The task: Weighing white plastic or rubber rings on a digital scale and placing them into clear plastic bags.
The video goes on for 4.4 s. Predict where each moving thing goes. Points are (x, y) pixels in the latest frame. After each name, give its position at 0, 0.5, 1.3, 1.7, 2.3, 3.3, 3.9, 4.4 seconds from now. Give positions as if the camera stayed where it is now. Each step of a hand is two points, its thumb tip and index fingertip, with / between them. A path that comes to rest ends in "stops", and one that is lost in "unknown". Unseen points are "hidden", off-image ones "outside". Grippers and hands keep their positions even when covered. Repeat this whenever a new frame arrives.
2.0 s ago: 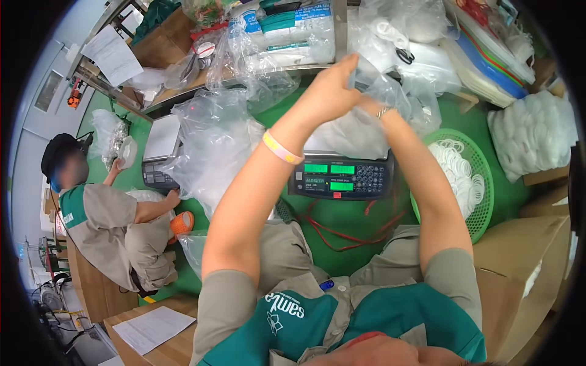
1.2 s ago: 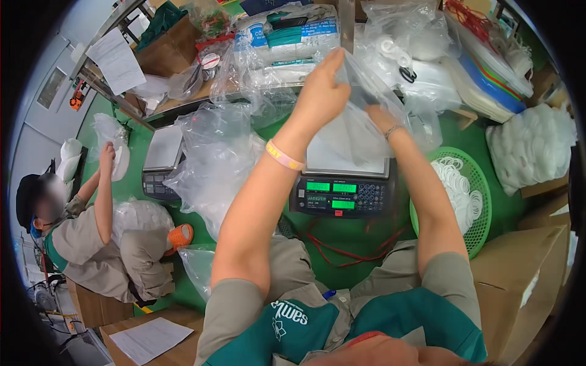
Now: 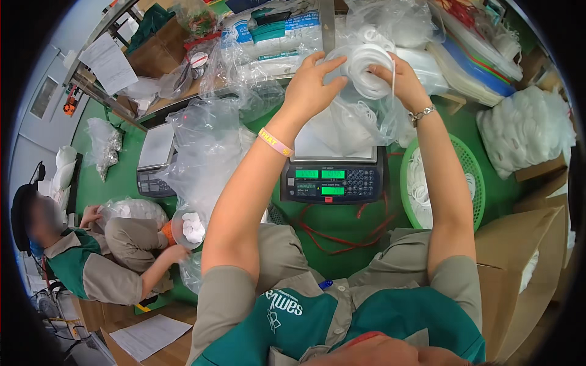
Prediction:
clear plastic bag: (346, 124) (346, 124) (346, 124) (346, 124) (346, 124) (346, 124) (346, 124) (341, 156)
stack of white rings: (369, 71) (365, 78) (351, 123) (353, 124) (321, 155) (330, 118) (250, 185) (284, 225)
left hand: (346, 81)/(343, 59) (358, 76)/(345, 53) (342, 119)/(343, 104) (345, 119)/(347, 102) (314, 145)/(322, 137) (322, 102)/(330, 80) (263, 151)/(276, 144) (275, 207)/(313, 185)
right hand: (371, 67)/(369, 61) (372, 77)/(357, 66) (382, 114)/(372, 117) (372, 109)/(364, 118) (350, 142)/(348, 136) (354, 91)/(358, 97) (388, 126)/(384, 135) (366, 164)/(369, 167)

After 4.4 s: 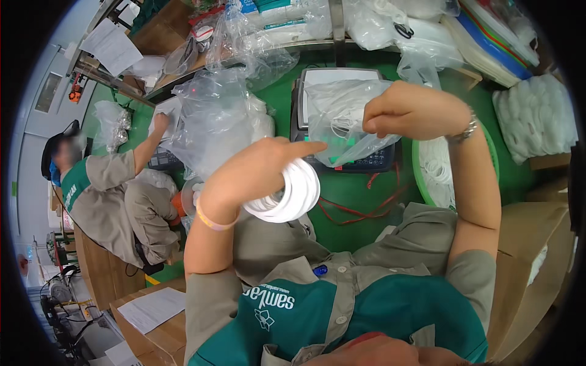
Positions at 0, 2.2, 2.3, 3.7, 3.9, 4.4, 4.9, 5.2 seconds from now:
clear plastic bag: (348, 119) (370, 129) (370, 129) (311, 165) (338, 204) (323, 34) (340, 41) (345, 68)
stack of white rings: (286, 190) (276, 145) (279, 149) (335, 239) (287, 148) outside (290, 16) (303, 48)
left hand: (276, 171)/(317, 149) (288, 123)/(297, 116) (290, 133)/(298, 124) (348, 219)/(369, 204) (299, 131)/(306, 97) outside (276, 10)/outside (288, 38)/(295, 26)
right hand: (373, 126)/(377, 130) (434, 90)/(425, 86) (435, 89)/(426, 86) (332, 173)/(309, 154) (354, 144)/(333, 131) (395, 6)/outside (384, 15)/(386, 9) (382, 43)/(384, 39)

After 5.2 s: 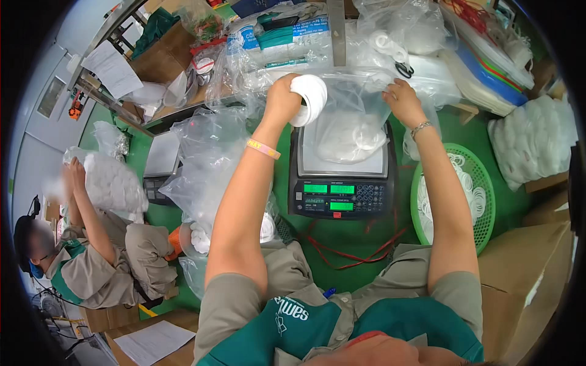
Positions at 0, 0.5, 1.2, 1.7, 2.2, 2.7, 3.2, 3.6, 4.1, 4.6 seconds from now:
clear plastic bag: (348, 119) (350, 125) (356, 134) (366, 128) (352, 127) (235, 222) (193, 209) (140, 227) (222, 193) hidden
stack of white rings: (307, 99) (292, 101) (296, 132) (330, 148) (302, 122) (145, 189) (123, 211) (70, 239) (183, 210) (224, 167)
few loose white rings: hidden hidden hidden hidden hidden (382, 94) (443, 163) (471, 167) (492, 244) hidden
left hand: (292, 88)/(299, 73) (295, 86)/(303, 63) (313, 114)/(324, 101) (317, 130)/(330, 120) (290, 106)/(302, 94) (130, 171)/(125, 143) (112, 211)/(104, 198) (51, 227)/(51, 207) (179, 207)/(174, 192) (233, 154)/(238, 143)
right hand: (385, 90)/(386, 85) (410, 80)/(402, 64) (421, 86)/(410, 73) (351, 124)/(353, 124) (356, 124)/(354, 124) (427, 102)/(423, 101) (453, 147)/(452, 141) (473, 150)/(472, 147) (489, 226)/(486, 220) (392, 291)/(400, 292)

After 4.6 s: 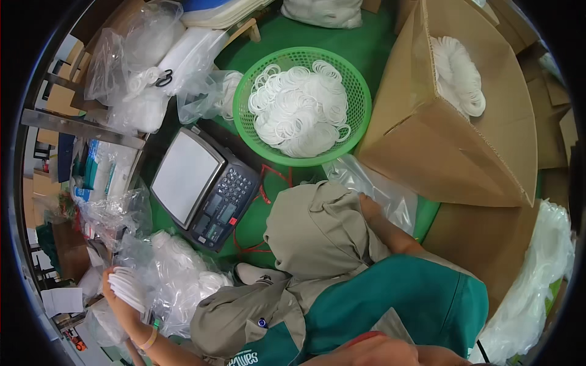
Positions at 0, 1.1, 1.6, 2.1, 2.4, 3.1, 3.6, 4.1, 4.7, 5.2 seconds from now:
stack of white rings: (127, 288) (211, 268) (230, 234) (250, 211) (218, 222) hidden hidden hidden (217, 224) (211, 227)
few loose white rings: hidden (232, 153) (234, 233) (270, 286) (232, 215) (302, 87) hidden hidden hidden hidden
clear plastic bag: (374, 190) (226, 181) (224, 194) (243, 225) (223, 227) (246, 251) (227, 222) (221, 214) (221, 220) (213, 201)
bunch of white rings: hidden hidden hidden hidden hidden hidden (288, 119) (281, 126) (280, 109) (313, 86)
left hand: (123, 278)/(119, 270) (206, 257)/(207, 243) (231, 224)/(234, 221) (237, 220)/(236, 212) (215, 229)/(205, 217) (207, 296)/(205, 258) (190, 252)/(189, 214) (181, 237)/(180, 200) (184, 246)/(179, 208) (188, 233)/(174, 191)
right hand: (354, 207)/(362, 199) (190, 161)/(197, 170) (197, 245)/(212, 244) (239, 297)/(233, 296) (200, 223)/(214, 230) (286, 87)/(293, 88) (302, 113)/(311, 87) (278, 143)/(268, 117) (289, 113)/(286, 101) (311, 93)/(312, 79)

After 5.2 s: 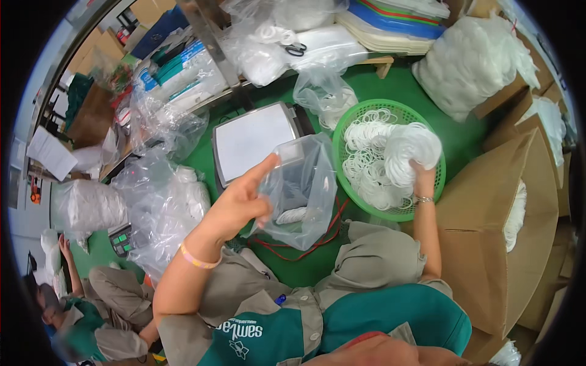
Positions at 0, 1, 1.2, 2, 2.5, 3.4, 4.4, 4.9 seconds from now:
clear plastic bag: (298, 192) (236, 107) (237, 113) (249, 122) (254, 129) stops
bunch of white rings: (412, 154) (250, 99) (241, 96) (241, 82) (241, 76) (198, 72) (157, 98) (177, 89)
left hand: (267, 207)/(275, 159) (156, 99)/(162, 64) (162, 103)/(171, 87) (191, 104)/(182, 77) (186, 92)/(168, 71) (193, 83)/(187, 73) (149, 97)/(146, 88) (165, 93)/(162, 84)
right hand: (410, 160)/(417, 148) (258, 94)/(260, 81) (245, 94)/(248, 83) (243, 77)/(249, 69) (243, 71)/(246, 69) (203, 76)/(205, 63) (243, 111)/(245, 111) (255, 124)/(257, 123)

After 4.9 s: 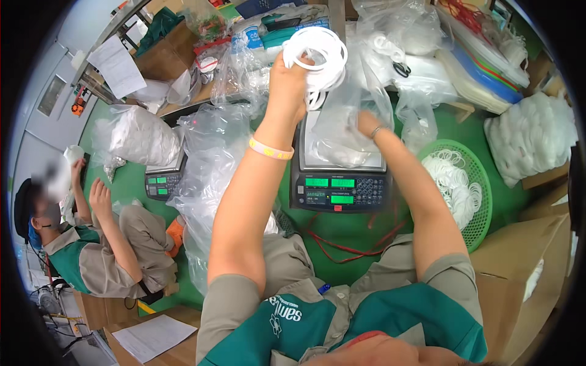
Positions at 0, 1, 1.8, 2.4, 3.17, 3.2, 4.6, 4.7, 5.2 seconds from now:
clear plastic bag: (348, 124) (348, 124) (348, 124) (354, 121) (230, 129) (223, 135) hidden hidden hidden
bunch of white rings: (316, 59) (360, 78) (434, 106) (457, 107) (460, 111) (462, 115) hidden hidden hidden
clear plastic bag: hidden hidden hidden hidden hidden hidden (413, 290) (426, 295) (458, 247)
left hand: (307, 57)/(303, 47) (354, 75)/(352, 62) (419, 107)/(415, 89) (342, 90)/(343, 83) (145, 99)/(146, 90) (141, 117)/(144, 111) (331, 143)/(341, 124) (340, 152)/(351, 136) (442, 210)/(440, 215)
right hand: (348, 123)/(349, 122) (403, 77)/(393, 74) (428, 106)/(413, 102) (453, 105)/(441, 98) (458, 114)/(453, 107) (460, 116)/(454, 109) (416, 290)/(415, 289) (444, 291)/(442, 290) (468, 214)/(467, 214)

